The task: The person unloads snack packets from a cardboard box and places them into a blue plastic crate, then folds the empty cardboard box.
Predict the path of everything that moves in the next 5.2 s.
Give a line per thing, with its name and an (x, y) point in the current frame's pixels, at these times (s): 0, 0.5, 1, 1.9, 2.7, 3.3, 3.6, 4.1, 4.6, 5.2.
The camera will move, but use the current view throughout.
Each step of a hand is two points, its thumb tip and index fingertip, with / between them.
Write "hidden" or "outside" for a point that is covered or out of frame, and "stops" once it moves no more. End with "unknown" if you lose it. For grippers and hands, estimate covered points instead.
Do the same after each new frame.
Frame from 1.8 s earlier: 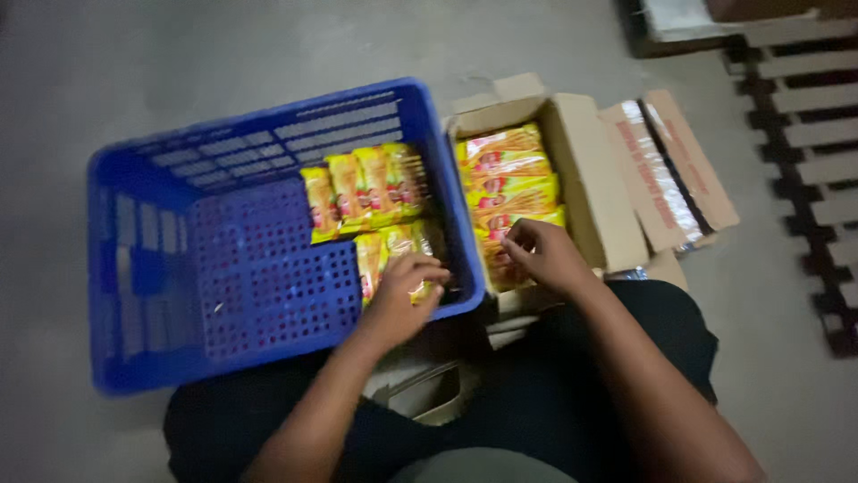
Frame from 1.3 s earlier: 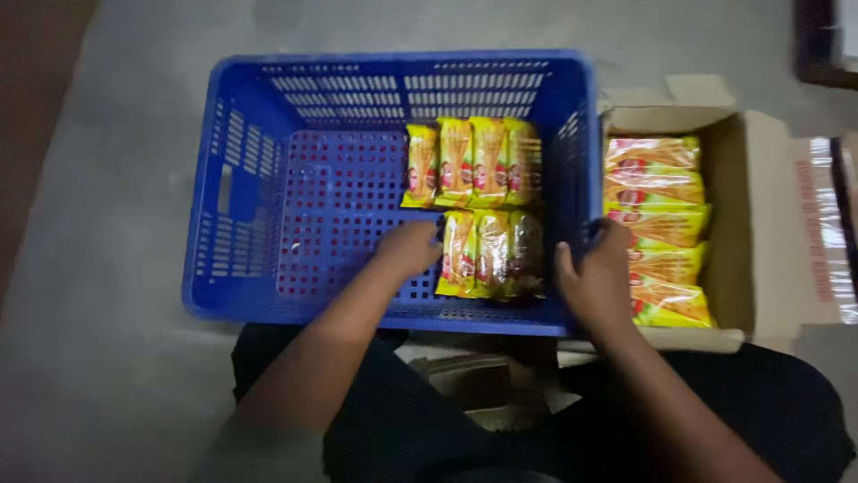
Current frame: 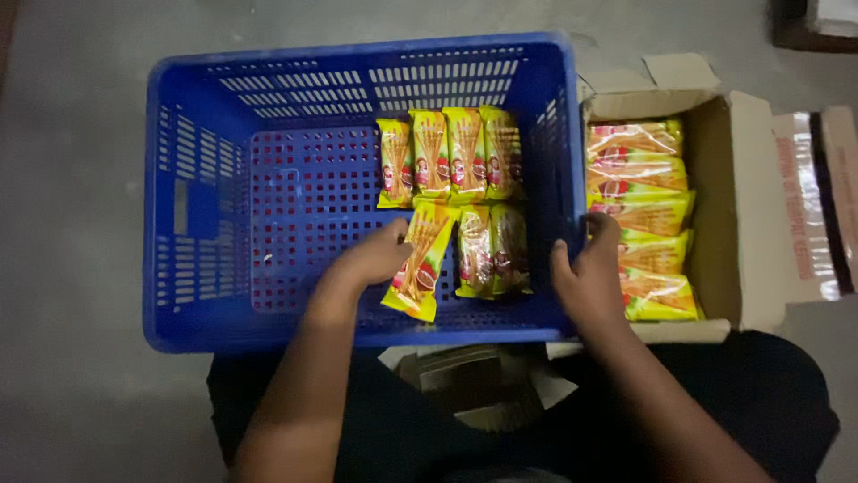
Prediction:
yellow snack packet: (421, 260) (526, 299) (613, 329) (654, 146) (637, 136) (647, 138) stops
yellow snack packet: (430, 154) (430, 154) (430, 154) (430, 154) (430, 154) (430, 154) (430, 154) (430, 154) (431, 152) (376, 169)
left hand: (410, 247)/(408, 247) (506, 305)/(508, 278) (590, 317)/(572, 273) (521, 300)/(512, 315) (518, 297)/(510, 308) (521, 292)/(509, 310) (498, 264)/(497, 264) (451, 182)/(437, 164) (448, 191)/(427, 165) (399, 207)/(371, 184)
right hand: (562, 241)/(589, 214) (602, 312)/(631, 267) (673, 310)/(680, 291) (722, 141)/(731, 142) (588, 153)/(672, 130) (591, 171)/(586, 163) (596, 172)/(591, 164) stops

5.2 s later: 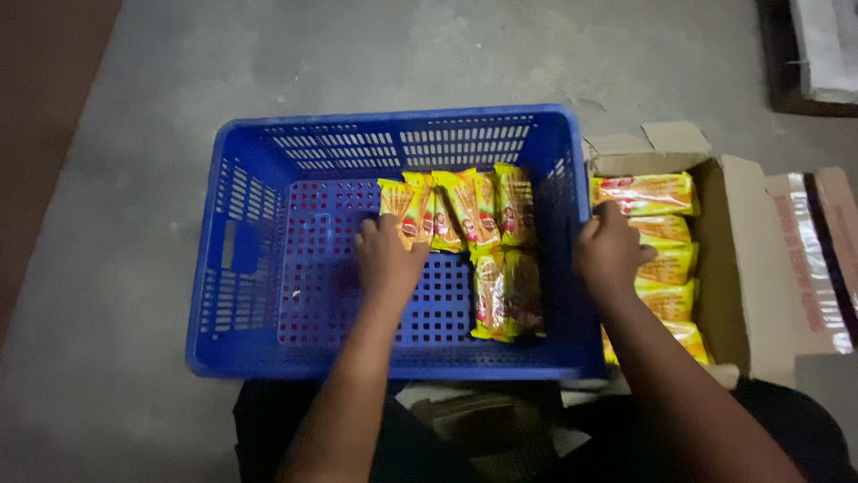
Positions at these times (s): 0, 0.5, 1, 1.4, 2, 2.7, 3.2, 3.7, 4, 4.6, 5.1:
yellow snack packet: (399, 215) (524, 325) (610, 389) (688, 291) (657, 241) (646, 230) stops
yellow snack packet: (466, 208) (466, 208) (466, 208) (466, 208) (466, 208) (466, 208) (466, 208) (469, 212) (464, 207) (446, 204) (425, 181)
left hand: (419, 248)/(395, 227) (487, 369)/(498, 343) (575, 416)/(598, 372) (570, 372)/(574, 362) (568, 365)/(565, 367) (562, 363)/(560, 365) (520, 315)/(527, 318) (469, 240)/(459, 227) (479, 236)/(461, 231) (439, 228)/(425, 214) (418, 207)/(405, 184)
right hand: (597, 224)/(595, 217) (581, 309)/(592, 267) (637, 413)/(646, 378) (727, 328)/(737, 306) (656, 257)/(684, 231) (598, 242)/(689, 227) (589, 239)/(588, 238) (594, 236)/(593, 248) stops

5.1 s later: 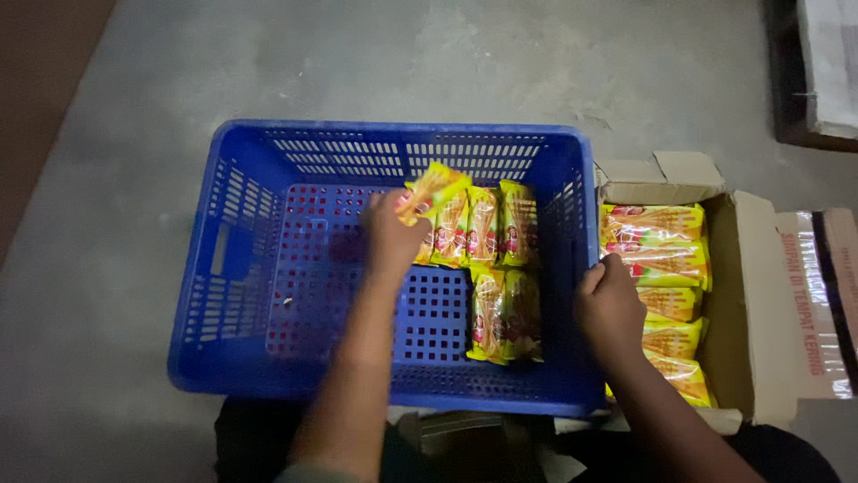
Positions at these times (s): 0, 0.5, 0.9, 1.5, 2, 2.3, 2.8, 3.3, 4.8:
yellow snack packet: (429, 195) (474, 304) (538, 396) (703, 341) (661, 298) (657, 301) (648, 291) (666, 307) (666, 307)
left hand: (421, 223)/(409, 198) (442, 357)/(444, 334) (517, 439)/(484, 434) (549, 458)/(551, 418) (562, 452)/(562, 416) (562, 449)/(561, 411) (563, 435)/(553, 409) (523, 293)/(520, 294) (498, 265)/(482, 244)
right hand: (601, 264)/(597, 276) (604, 291)/(610, 275) (588, 454)/(571, 387) (753, 388)/(741, 363) (679, 339)/(659, 300) (618, 298)/(705, 292) (604, 296)/(684, 274) (611, 307)/(601, 300) (612, 305)/(606, 301)

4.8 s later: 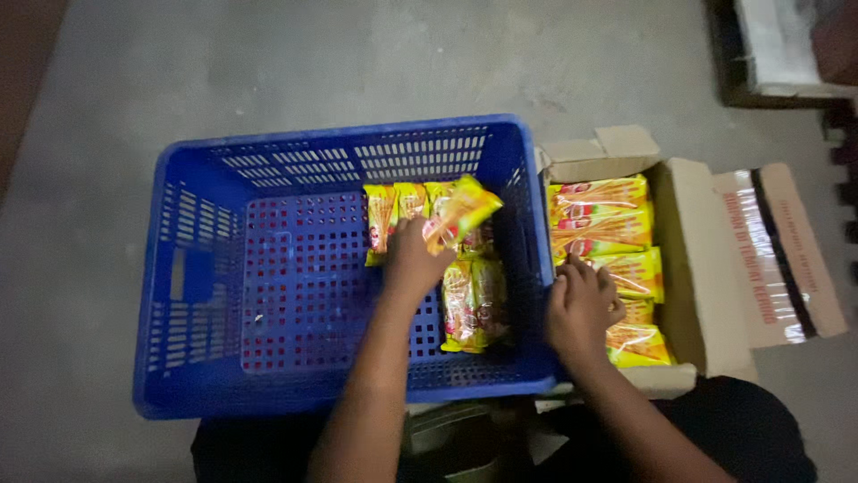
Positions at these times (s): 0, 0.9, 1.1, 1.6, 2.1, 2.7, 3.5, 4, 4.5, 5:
yellow snack packet: (457, 217) (570, 448) (617, 418) (610, 329) (607, 308) (606, 303) (620, 302) stops
yellow snack packet: (460, 306) (460, 306) (460, 306) (460, 306) (460, 306) (460, 306) (456, 307) (440, 303) (432, 291) (445, 303)
left hand: (446, 252)/(430, 234) (570, 482)/(573, 427) (571, 448)/(575, 384) (570, 437)/(550, 373) (570, 429)/(549, 371) (556, 408)/(541, 379) (452, 315)/(438, 314) (431, 318)/(425, 303) (419, 317)/(409, 290) (425, 337)/(420, 294)
right hand: (560, 277)/(556, 275) (589, 466)/(598, 436) (647, 443)/(657, 415) (625, 346)/(628, 311) (563, 323)/(651, 298) (559, 316)/(635, 286) (550, 313)/(545, 297) (549, 308)/(542, 298) (551, 311)/(543, 297) (549, 322)/(546, 299)

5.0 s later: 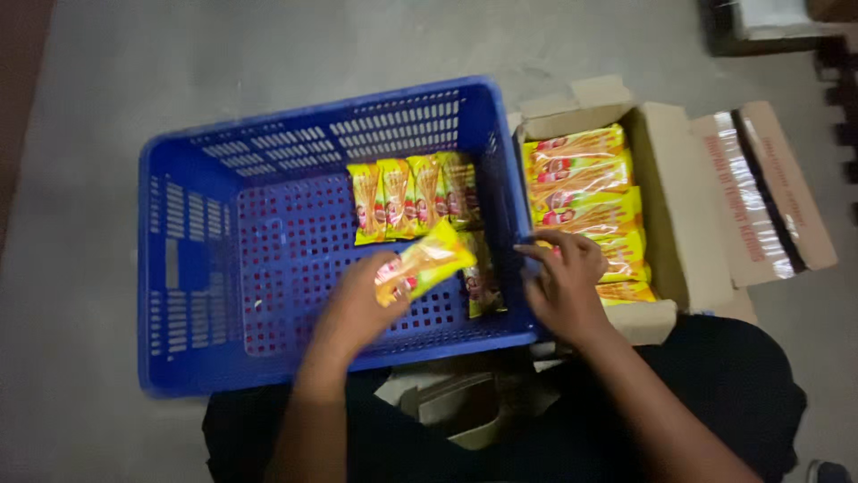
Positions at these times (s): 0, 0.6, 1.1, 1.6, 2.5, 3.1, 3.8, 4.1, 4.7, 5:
yellow snack packet: (424, 264) (585, 305) (595, 288) (589, 279) (588, 282) (618, 275) stops
yellow snack packet: (367, 203) (367, 203) (367, 203) (367, 203) (367, 203) (367, 203) (363, 193) (355, 206) (321, 202) (374, 222)
left hand: (404, 296)/(396, 256) (535, 357)/(535, 300) (572, 352)/(577, 308) (587, 340)/(570, 309) (551, 323)/(555, 310) (374, 257)/(368, 248) (361, 222)/(352, 213) (357, 230)/(334, 208) (344, 226)/(312, 217) (366, 263)/(354, 233)
right hand: (525, 271)/(518, 248) (642, 336)/(630, 288) (634, 309)/(625, 271) (611, 292)/(618, 270) (645, 281)/(644, 267) (516, 259)/(541, 252) (532, 252)/(551, 250) (535, 253)/(554, 251) (527, 250)/(546, 249) (516, 255)/(544, 237)

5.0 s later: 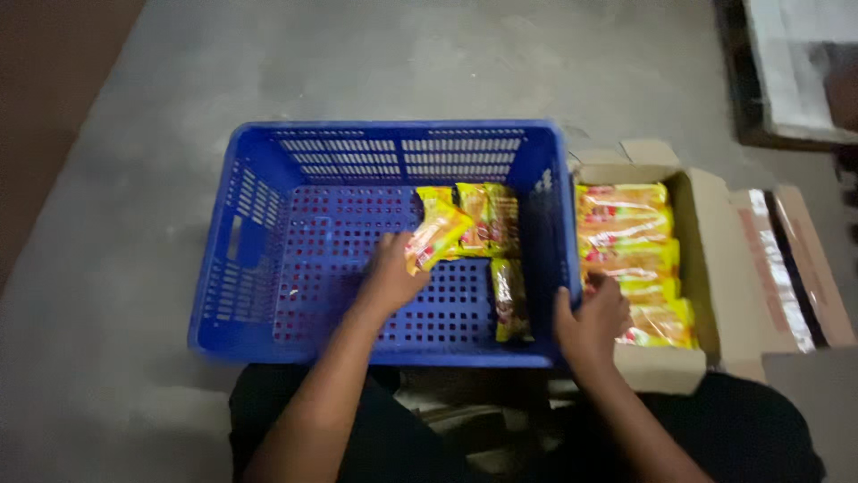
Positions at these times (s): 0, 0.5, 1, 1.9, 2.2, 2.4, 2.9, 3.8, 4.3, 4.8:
yellow snack packet: (436, 237) (545, 347) (631, 264) (615, 200) (614, 203) (620, 202) (627, 200) stops
yellow snack packet: (436, 200) (436, 200) (436, 200) (436, 200) (436, 200) (436, 200) (436, 200) (441, 220) (437, 230) (459, 250)
left hand: (422, 274)/(415, 245) (521, 379)/(543, 333) (559, 385)/(538, 350) (560, 380)/(540, 344) (560, 376)/(537, 344) (561, 369)/(537, 346) (480, 293)/(480, 299) (461, 252)/(433, 216) (440, 251)/(433, 240) (440, 266)/(445, 241)
right hand: (564, 290)/(593, 278) (589, 379)/(572, 338) (686, 292)/(688, 269) (579, 200)/(644, 179) (582, 201)/(634, 180) (584, 203)/(636, 179) (574, 242)/(579, 235) (574, 246)/(575, 246) (574, 246)/(579, 240) (576, 252)/(582, 235)

